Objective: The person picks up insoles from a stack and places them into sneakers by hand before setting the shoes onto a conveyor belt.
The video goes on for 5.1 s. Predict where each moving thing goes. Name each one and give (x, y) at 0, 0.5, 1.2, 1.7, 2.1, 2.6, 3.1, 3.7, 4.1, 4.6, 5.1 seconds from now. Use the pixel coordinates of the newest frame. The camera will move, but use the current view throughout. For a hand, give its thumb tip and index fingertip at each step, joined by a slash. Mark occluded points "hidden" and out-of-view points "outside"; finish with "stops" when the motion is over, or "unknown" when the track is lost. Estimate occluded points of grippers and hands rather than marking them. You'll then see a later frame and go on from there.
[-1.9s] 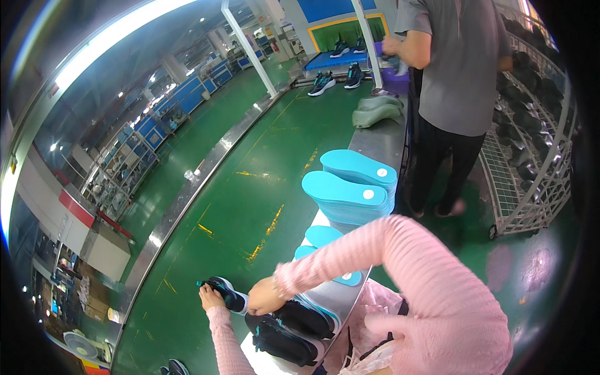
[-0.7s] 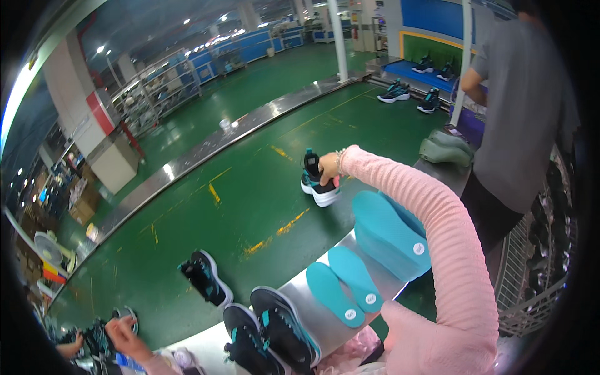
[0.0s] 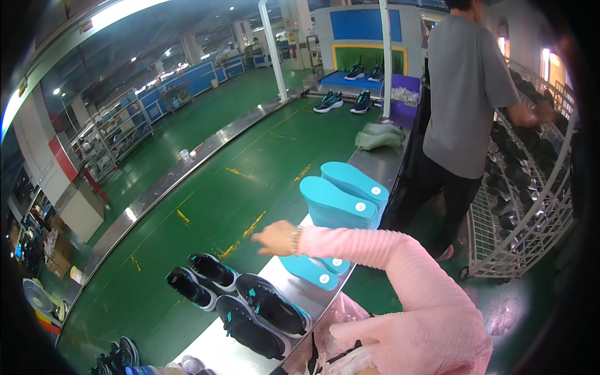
black and teal sneaker: (214, 271) (214, 271) (214, 271) (210, 277) (203, 281) (198, 286) (198, 286) (198, 290) (194, 296) (172, 307) (172, 307)
turquoise insole: (330, 263) (318, 247) (281, 234) (204, 276) hidden hidden hidden hidden hidden hidden hidden
left hand: outside outside (200, 271)/(180, 257) (191, 265)/(185, 262) (193, 268)/(188, 266) (187, 267)/(186, 264) (202, 295)/(196, 288) (192, 303)/(188, 303) (194, 300)/(188, 300) (167, 291)/(157, 281) (187, 322)/(171, 311)
right hand: (262, 253)/(261, 242) (320, 262)/(319, 239) (300, 244)/(302, 231) (211, 278)/(212, 277) (202, 281)/(205, 278) (194, 285)/(196, 281) (292, 258)/(289, 251) (305, 274)/(306, 259) (306, 271)/(305, 260) (313, 267)/(313, 259) (304, 278)/(308, 255)

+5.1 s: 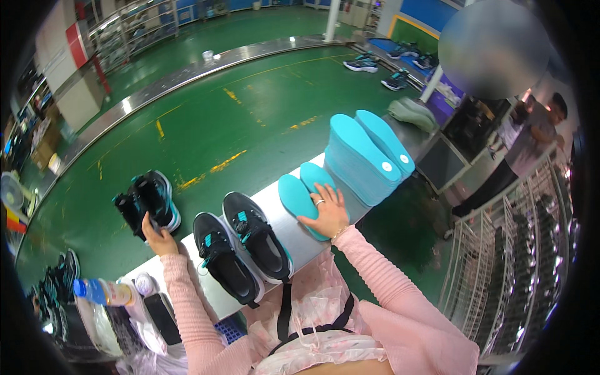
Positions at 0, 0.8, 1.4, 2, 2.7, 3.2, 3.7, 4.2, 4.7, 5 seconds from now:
left hand: (160, 230)/(147, 214) (159, 224)/(139, 214) (158, 225)/(139, 216) (154, 226)/(136, 217) (152, 226)/(134, 220) (155, 221)/(133, 222) (153, 220)/(129, 227) (154, 219)/(124, 232) (149, 218)/(128, 232) (152, 218)/(132, 227)
right hand: (303, 216)/(316, 193) (292, 212)/(301, 185) (320, 202)/(329, 185) (319, 197)/(331, 181) (329, 208)/(339, 192) (333, 212)/(342, 197) (338, 208)/(351, 195) (338, 212)/(350, 202) stops

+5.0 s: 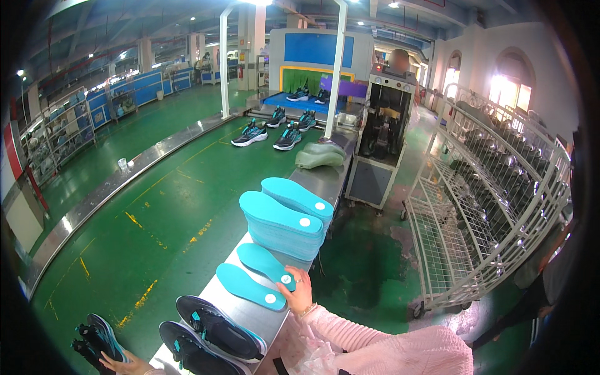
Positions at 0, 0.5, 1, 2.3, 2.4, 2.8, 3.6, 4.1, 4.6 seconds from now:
left hand: (116, 343)/(104, 354) (124, 344)/(107, 341) (129, 347)/(114, 342) (142, 342)/(131, 334) (142, 342)/(131, 334) (142, 341)/(132, 334) (143, 340)/(134, 333) (149, 340)/(147, 336) (117, 357)/(109, 344)
right hand: (279, 284)/(288, 270) (279, 284)/(286, 270) (258, 302)/(261, 279) (254, 265)/(259, 244) (254, 265)/(258, 245) (256, 267)/(259, 244) (272, 272)/(276, 254) (256, 326)/(245, 317) (253, 329)/(243, 320)

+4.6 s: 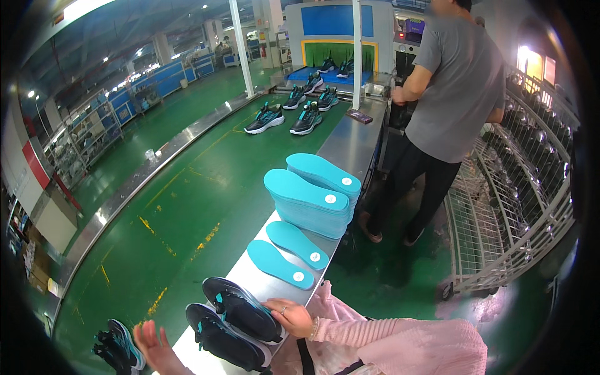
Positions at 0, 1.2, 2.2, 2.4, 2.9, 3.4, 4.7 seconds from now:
pair of black and teal sneakers: (235, 323) (235, 323) (235, 310) (237, 309) (237, 305) (238, 304) (241, 302)
left hand: (141, 339)/(136, 327) (195, 370)/(196, 341) (272, 336)/(260, 326) (274, 336)/(261, 326) (271, 330)/(260, 322) (271, 327)/(261, 318) (278, 324)/(266, 315)
right hand: (274, 313)/(265, 303) (279, 312)/(272, 304) (284, 257)/(287, 233) (283, 265)/(285, 241) (286, 260)/(288, 240) (287, 257)/(289, 241) (290, 254)/(292, 238)

